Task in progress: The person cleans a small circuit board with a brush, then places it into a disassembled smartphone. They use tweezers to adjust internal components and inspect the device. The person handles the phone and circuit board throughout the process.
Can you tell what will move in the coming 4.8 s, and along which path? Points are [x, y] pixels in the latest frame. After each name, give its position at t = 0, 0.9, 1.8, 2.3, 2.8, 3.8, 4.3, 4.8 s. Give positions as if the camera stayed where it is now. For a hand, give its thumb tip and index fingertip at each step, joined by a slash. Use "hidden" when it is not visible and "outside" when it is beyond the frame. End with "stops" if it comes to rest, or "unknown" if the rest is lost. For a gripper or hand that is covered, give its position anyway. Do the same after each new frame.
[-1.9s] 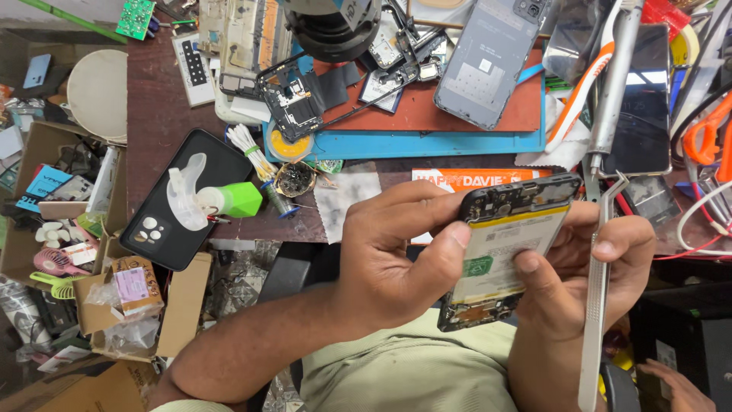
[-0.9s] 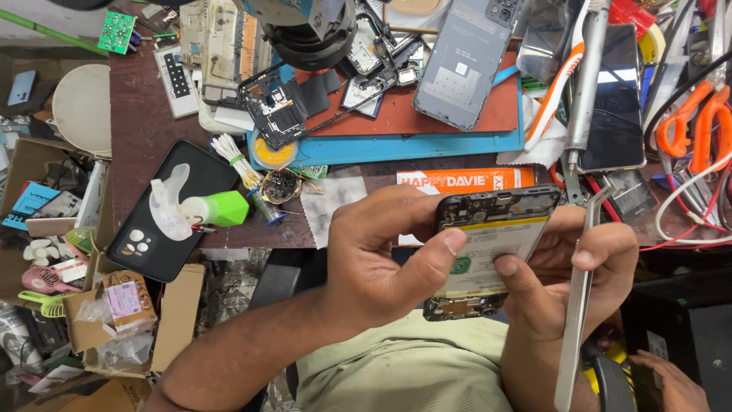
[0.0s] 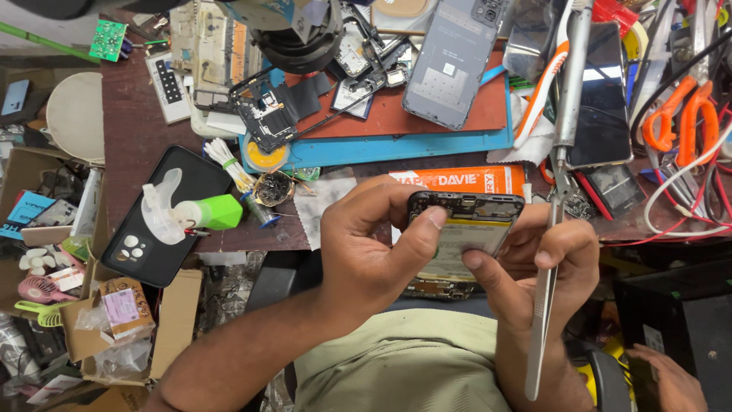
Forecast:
opened smartphone with exposed battery: [460, 244] [449, 197] [466, 213] [444, 208] stops
long metal tweezers: [546, 284] [710, 302] [554, 72] [531, 94] stops
small black phone speaker module: hidden [551, 206] [546, 210] [544, 212] [571, 227] [482, 263] [584, 216] [480, 238]
left hand: [436, 218]/[435, 212] [432, 245]/[415, 147] [458, 266]/[474, 194] [457, 263]/[477, 193] [458, 260]/[480, 192] [478, 274]/[467, 266] [468, 259]/[478, 187] [440, 257]/[448, 191]
right hand: [475, 254]/[539, 253] [639, 222]/[668, 225] [530, 102]/[543, 86] [553, 222]/[560, 208] [540, 224]/[551, 213] [466, 297]/[496, 258] [549, 219]/[609, 220] [468, 263]/[493, 239]

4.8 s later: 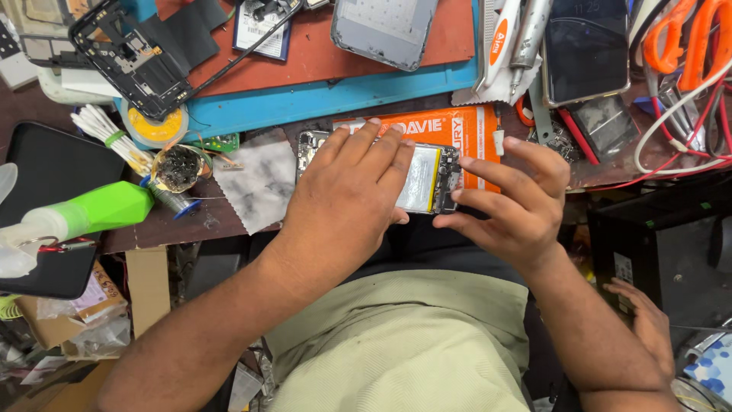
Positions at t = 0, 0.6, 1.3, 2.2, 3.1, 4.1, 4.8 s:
small black phone speaker module: [447, 192] [444, 191] [443, 193] [442, 193] [443, 191] [439, 198] [436, 202]
left hand: [403, 220]/[406, 143] [403, 220]/[405, 143] [404, 221]/[406, 143] [402, 221]/[407, 145] [404, 221]/[407, 145] [427, 230]/[437, 162] [424, 229]/[453, 177]
right hand: [434, 221]/[462, 192] [427, 224]/[451, 194] [429, 220]/[449, 198] [445, 209]/[454, 192] [430, 213]/[444, 205] [439, 205]/[456, 197] [433, 206]/[446, 218]

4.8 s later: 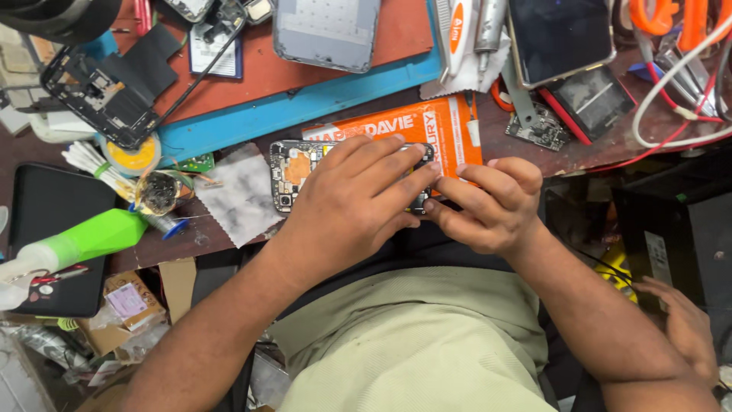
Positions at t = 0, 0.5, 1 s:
left hand: [412, 226]/[432, 171] [407, 222]/[410, 166] [407, 219]/[409, 163]
right hand: [423, 200]/[437, 211] [418, 214]/[443, 208] [416, 211]/[430, 190]

